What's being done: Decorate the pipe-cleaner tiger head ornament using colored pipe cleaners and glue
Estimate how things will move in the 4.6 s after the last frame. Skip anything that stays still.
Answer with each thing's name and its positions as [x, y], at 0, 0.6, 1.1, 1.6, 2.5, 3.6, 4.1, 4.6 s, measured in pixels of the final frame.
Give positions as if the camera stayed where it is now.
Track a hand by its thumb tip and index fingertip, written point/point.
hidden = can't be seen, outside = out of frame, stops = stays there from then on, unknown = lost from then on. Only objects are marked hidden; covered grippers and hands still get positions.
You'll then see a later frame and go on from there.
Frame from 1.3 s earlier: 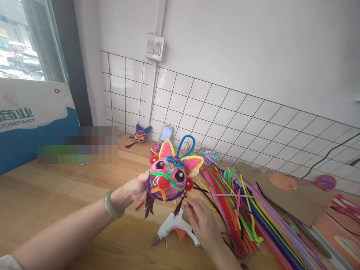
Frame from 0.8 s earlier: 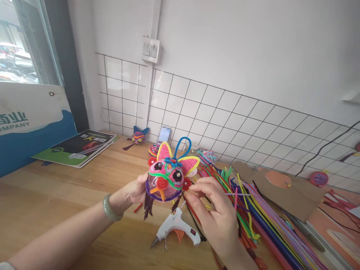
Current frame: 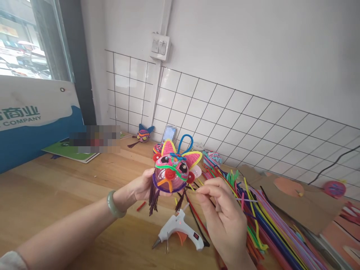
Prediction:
pipe-cleaner tiger head ornament: [172, 171] [173, 166] [172, 164] [175, 166] [177, 170] [176, 167] [177, 169] [179, 175]
left hand: [156, 170]/[176, 176] [162, 164]/[175, 166] [164, 161]/[175, 164] [166, 164]/[178, 167] [175, 173]/[177, 167] [174, 172]/[177, 163] [174, 169]/[178, 167] [179, 177]/[180, 172]
right hand: [200, 192]/[197, 196] [194, 190]/[190, 195] [192, 182]/[189, 183] [206, 185]/[201, 186] [194, 183]/[192, 182] [194, 185]/[192, 183] [200, 185]/[198, 188] [188, 188]/[182, 187]

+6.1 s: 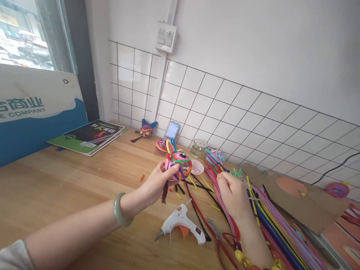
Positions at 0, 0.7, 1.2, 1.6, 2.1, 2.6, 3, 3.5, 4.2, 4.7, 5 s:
pipe-cleaner tiger head ornament: [178, 164] [176, 167] [177, 166] [177, 163] [176, 163] [186, 171] [181, 167] [183, 173] [175, 162] [185, 174] [183, 171]
left hand: [179, 165]/[178, 164] [178, 163]/[178, 168] [177, 163]/[179, 167] [172, 159]/[182, 162] [167, 156]/[184, 164] [183, 175]/[186, 169] [176, 164]/[184, 166] [180, 170]/[186, 175] [169, 156]/[180, 159] [178, 167]/[189, 177] [176, 164]/[188, 172]
right hand: [220, 176]/[219, 186] [191, 186]/[176, 173] [190, 187]/[176, 173] [203, 182]/[198, 174] [195, 185]/[190, 172] [193, 185]/[189, 183] [205, 182]/[202, 186] [182, 191]/[176, 190] [228, 180]/[228, 186] [189, 188]/[185, 189] [215, 180]/[215, 184]

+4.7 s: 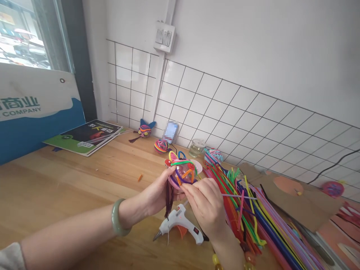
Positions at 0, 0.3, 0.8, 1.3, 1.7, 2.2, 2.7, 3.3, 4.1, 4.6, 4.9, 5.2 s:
pipe-cleaner tiger head ornament: [183, 173] [181, 171] [184, 173] [185, 173] [184, 171] [185, 174] [182, 171] [178, 167] [180, 171] [175, 169] [174, 172] [179, 179]
left hand: [176, 166]/[187, 177] [174, 164]/[186, 172] [181, 174]/[186, 170] [183, 181]/[184, 167] [178, 175]/[185, 166] [181, 178]/[185, 169] [177, 172]/[182, 167] [168, 160]/[185, 169] [167, 171]/[184, 173] [160, 163]/[183, 172] [157, 167]/[180, 174] [162, 178]/[181, 172]
right hand: [187, 188]/[183, 189] [213, 180]/[212, 183] [202, 181]/[202, 176] [230, 176]/[228, 179] [262, 169]/[259, 172] [201, 185]/[199, 184] [225, 180]/[221, 182] [261, 170]/[254, 179] [198, 187]/[197, 193] [251, 170]/[257, 169] [222, 173]/[220, 170] [213, 174]/[202, 170]

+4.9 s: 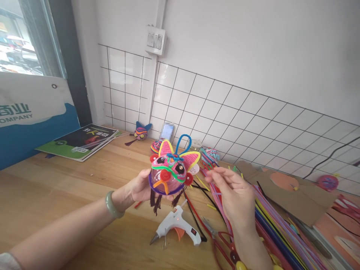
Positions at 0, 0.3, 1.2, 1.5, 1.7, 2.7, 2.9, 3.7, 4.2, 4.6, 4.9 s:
pipe-cleaner tiger head ornament: [168, 173] [172, 180] [173, 184] [173, 184] [173, 183] [178, 179] [181, 180] [187, 177] [200, 171] [212, 165] [215, 163]
left hand: [151, 170]/[174, 175] [155, 181]/[176, 174] [155, 186]/[177, 179] [154, 185]/[176, 180] [155, 186]/[176, 180] [166, 183]/[184, 174] [171, 184]/[185, 177] [170, 168]/[178, 183] [159, 153]/[175, 158] [149, 145]/[147, 156] [141, 137]/[137, 144]
right hand: [215, 172]/[214, 170] [206, 173]/[196, 170] [191, 182]/[184, 180] [201, 176]/[189, 175] [196, 192]/[183, 170] [187, 195]/[185, 177] [191, 195]/[183, 173] [203, 183]/[188, 178] [214, 175]/[199, 171] [227, 168]/[210, 164] [230, 166]/[214, 161]

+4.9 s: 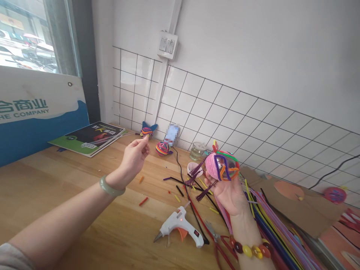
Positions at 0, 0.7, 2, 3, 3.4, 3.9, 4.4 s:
pipe-cleaner tiger head ornament: [222, 167] [250, 165] [197, 174] [193, 175] [195, 174] [208, 167] [208, 167]
left hand: [150, 137]/[146, 143] [85, 113]/[90, 122] [181, 169]/[178, 170] [178, 168]/[179, 172] [175, 166]/[177, 169] [147, 147]/[148, 154] [154, 156]/[158, 150]
right hand: [236, 171]/[220, 164] [268, 172]/[248, 161] [207, 188]/[204, 164] [201, 188]/[201, 165] [204, 185]/[202, 167] [219, 176]/[212, 171] [217, 174]/[212, 167]

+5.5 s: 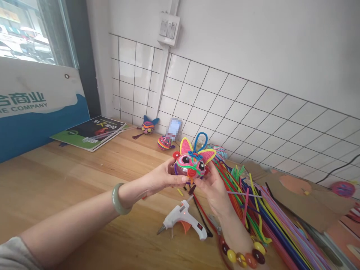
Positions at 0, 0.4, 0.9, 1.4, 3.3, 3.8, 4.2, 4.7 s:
pipe-cleaner tiger head ornament: [191, 166] [181, 154] [176, 149] [175, 148] [175, 149] [175, 149] [174, 148] [177, 150]
black pipe cleaner piece: hidden [212, 190] [212, 190] [212, 190] [212, 190] [212, 190] [224, 196] [234, 155]
left hand: [189, 180]/[190, 162] [178, 157]/[181, 153] [172, 151]/[179, 151] [173, 151]/[177, 147] [178, 160]/[174, 143] [166, 143]/[177, 143] [161, 142]/[174, 141] [167, 147]/[175, 142]
right hand: [194, 176]/[200, 157] [222, 169]/[229, 157] [236, 172]/[240, 164] [241, 166]/[249, 158] [208, 187]/[209, 183] [209, 187]/[209, 182] [214, 183]/[213, 184] [235, 166]/[229, 163]

